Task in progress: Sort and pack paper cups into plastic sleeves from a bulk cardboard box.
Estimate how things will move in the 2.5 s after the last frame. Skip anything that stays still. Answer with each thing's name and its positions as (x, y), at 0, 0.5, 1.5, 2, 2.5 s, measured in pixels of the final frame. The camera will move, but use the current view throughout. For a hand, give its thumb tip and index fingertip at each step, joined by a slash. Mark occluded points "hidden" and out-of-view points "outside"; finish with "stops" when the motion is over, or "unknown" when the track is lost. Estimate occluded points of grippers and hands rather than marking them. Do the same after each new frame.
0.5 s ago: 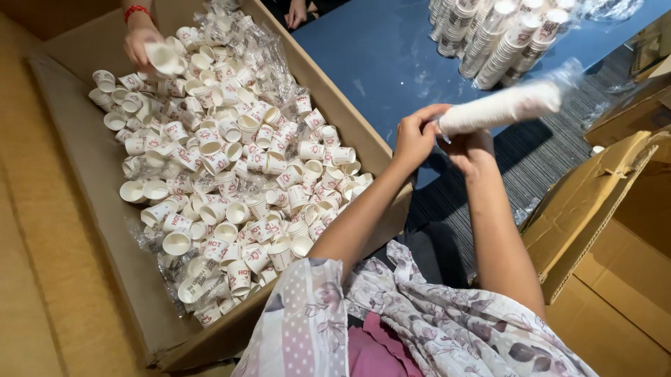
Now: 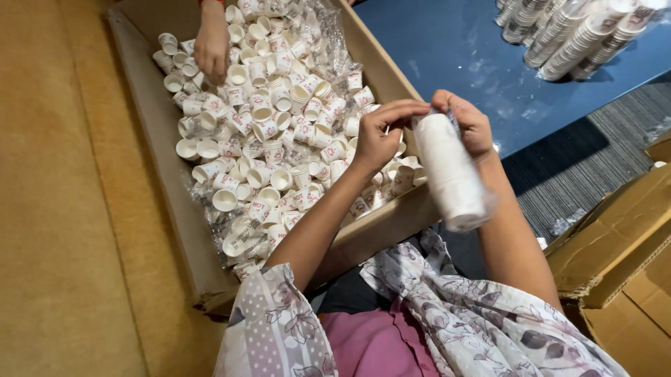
stack of paper cups in a clear plastic sleeve: (449, 170) (314, 136) (291, 100) (298, 107) (273, 71)
left hand: (396, 127)/(424, 108) (319, 119)/(318, 100) (297, 95)/(279, 82) (310, 113)/(294, 97) (281, 103)/(278, 96)
right hand: (456, 97)/(443, 109) (306, 85)/(312, 86) (298, 82)/(295, 70) (305, 96)/(309, 99) (295, 93)/(297, 86)

